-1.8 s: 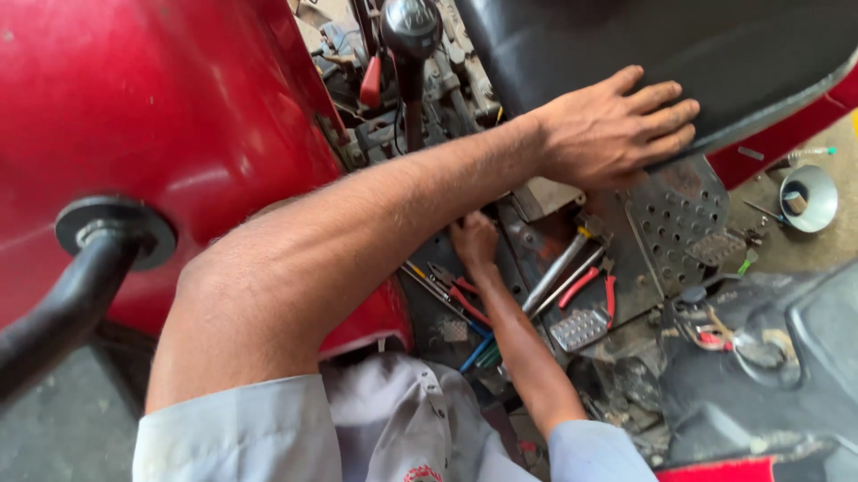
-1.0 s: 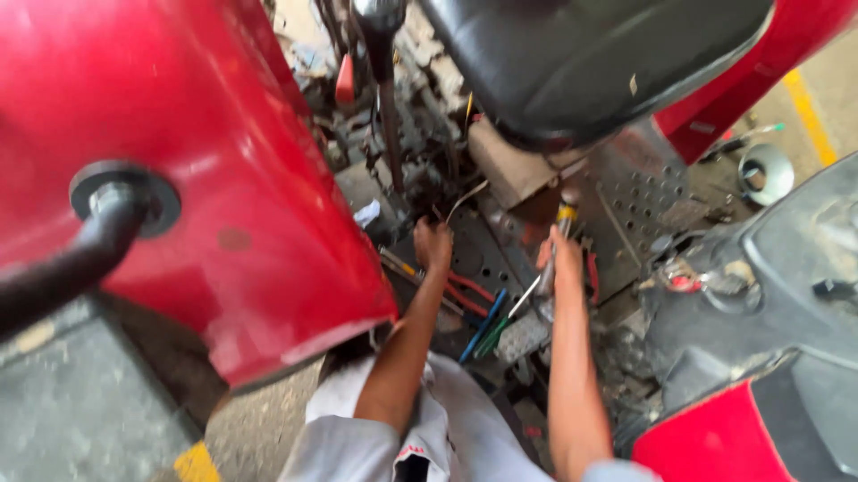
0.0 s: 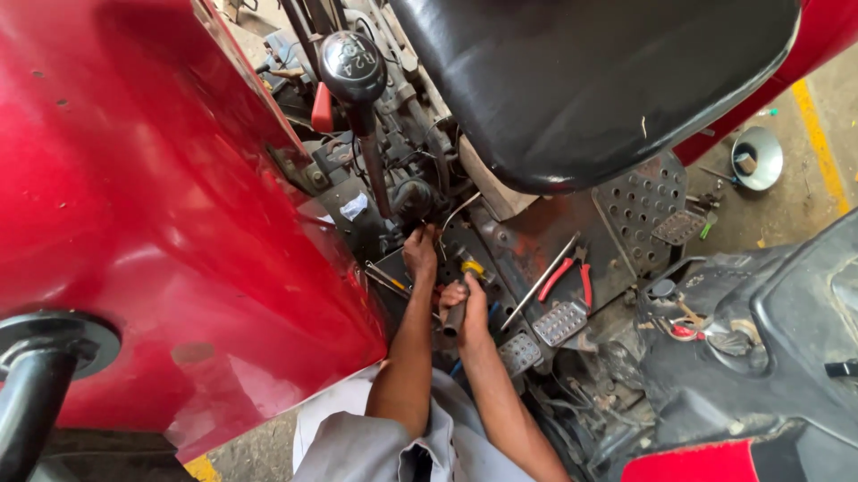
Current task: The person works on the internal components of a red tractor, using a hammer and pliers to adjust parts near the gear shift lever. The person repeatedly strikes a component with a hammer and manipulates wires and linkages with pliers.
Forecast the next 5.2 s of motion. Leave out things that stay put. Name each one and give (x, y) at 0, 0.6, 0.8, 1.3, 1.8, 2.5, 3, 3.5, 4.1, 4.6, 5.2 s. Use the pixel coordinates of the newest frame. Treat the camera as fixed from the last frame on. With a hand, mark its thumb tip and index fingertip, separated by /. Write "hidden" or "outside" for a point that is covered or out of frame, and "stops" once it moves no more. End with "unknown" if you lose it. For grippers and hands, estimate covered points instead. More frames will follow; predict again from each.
steel-handled hammer with yellow collar: (464, 288) (462, 280) (468, 286) (468, 287) (486, 283) (479, 276) (469, 268) (480, 278) (477, 269) (484, 279) (534, 276)
right hand: (466, 271)/(460, 284) (461, 266)/(460, 281) (467, 270)/(466, 285) (465, 273)/(461, 286) (476, 277)/(469, 275) (472, 269)/(470, 270) (464, 266)/(464, 268) (475, 270)/(472, 272) (466, 261)/(466, 266) (477, 273)/(477, 277) (519, 285)/(548, 265)

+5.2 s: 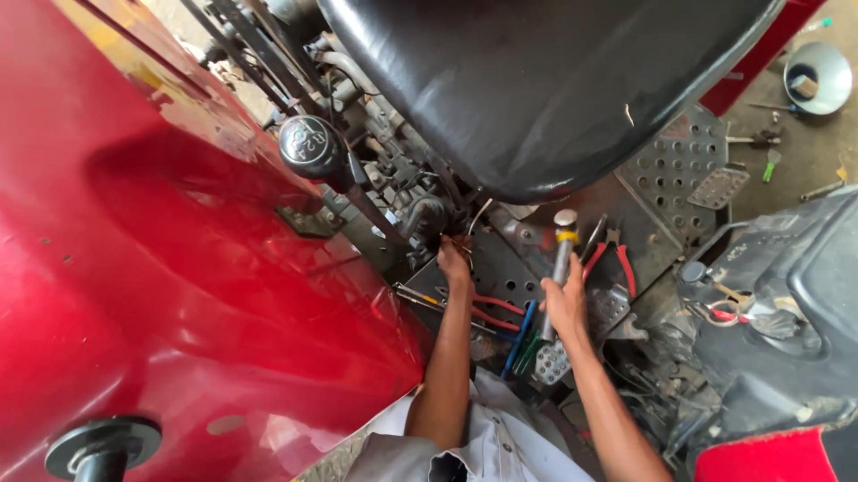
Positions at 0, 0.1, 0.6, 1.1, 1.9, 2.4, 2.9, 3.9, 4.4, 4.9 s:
steel-handled hammer with yellow collar: (560, 265) (564, 256) (551, 249) stops
thin metal pin punch: (463, 246) (463, 249) (460, 250) (451, 245) (444, 238) (458, 247) (454, 246) (444, 247) (438, 247) hidden
left hand: (441, 230)/(459, 229) (443, 232)/(460, 232) (440, 235)/(459, 240) (440, 238)/(446, 238) (427, 243)/(428, 238) (394, 222)/(402, 219) (389, 222)/(401, 221) (419, 235)/(407, 237) (439, 256)/(429, 246) (446, 255)/(437, 245)
right hand: (546, 280)/(573, 251) (551, 267)/(581, 242) (540, 255)/(562, 234) (454, 243)/(448, 241) (450, 231)/(447, 243) (453, 208)/(423, 222) (446, 211)/(423, 222) (430, 241)/(415, 253) (428, 256)/(428, 259) (445, 257)/(444, 251)

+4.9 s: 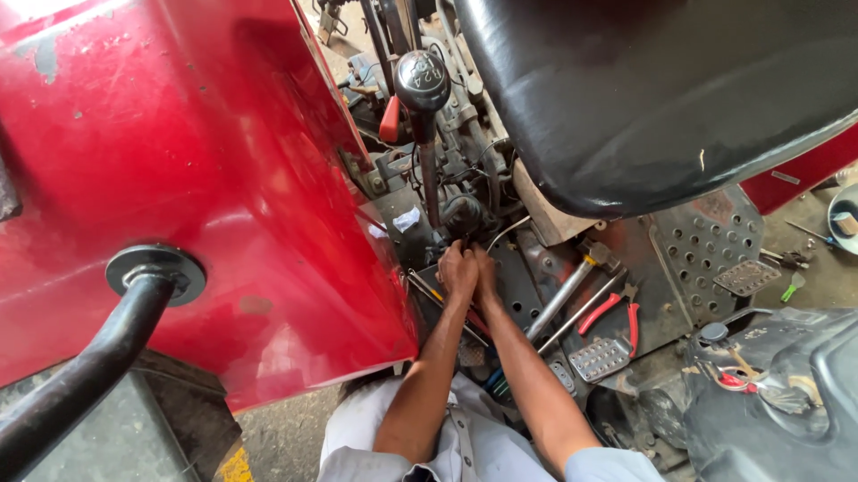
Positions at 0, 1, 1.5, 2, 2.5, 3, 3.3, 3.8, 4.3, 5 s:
steel-handled hammer with yellow collar: (564, 292) (564, 292) (564, 292) (564, 283) (524, 317) (511, 304) (506, 303) (502, 301) (506, 305) (491, 285)
right hand: (462, 253)/(462, 249) (475, 248)/(474, 249) (482, 247)/(483, 245) (558, 279)/(584, 279) (528, 300)/(512, 299) (509, 286)/(504, 290) (504, 285)/(498, 289) (502, 283)/(496, 287) (503, 288)/(501, 291) (493, 267)/(488, 273)

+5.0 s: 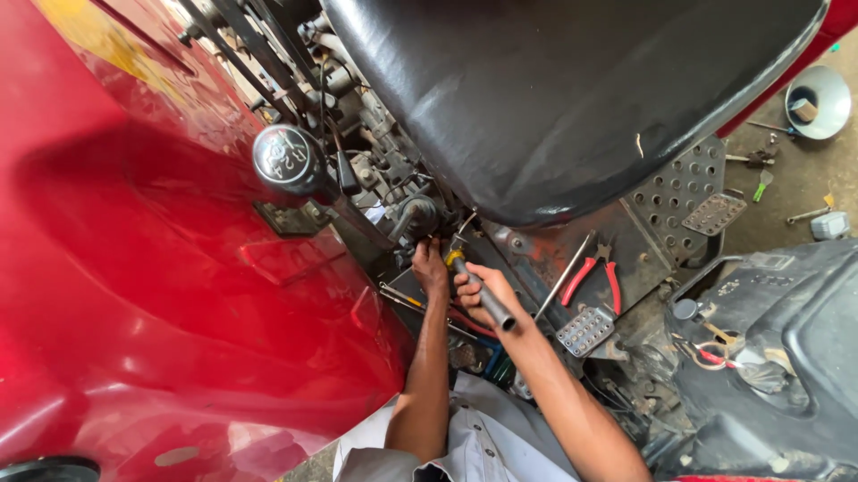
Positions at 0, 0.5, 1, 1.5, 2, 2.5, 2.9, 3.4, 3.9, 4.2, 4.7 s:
steel-handled hammer with yellow collar: (475, 283) (483, 280) (485, 287) (496, 292) (485, 286) (489, 292) (481, 284) (498, 296) (484, 286) stops
right hand: (471, 267)/(468, 273) (479, 267)/(479, 276) (479, 268)/(475, 276) (493, 277)/(489, 284) (481, 272)/(481, 280) (484, 273)/(480, 279) (477, 272)/(476, 279) (491, 281)/(488, 286) (482, 274)/(479, 281) stops

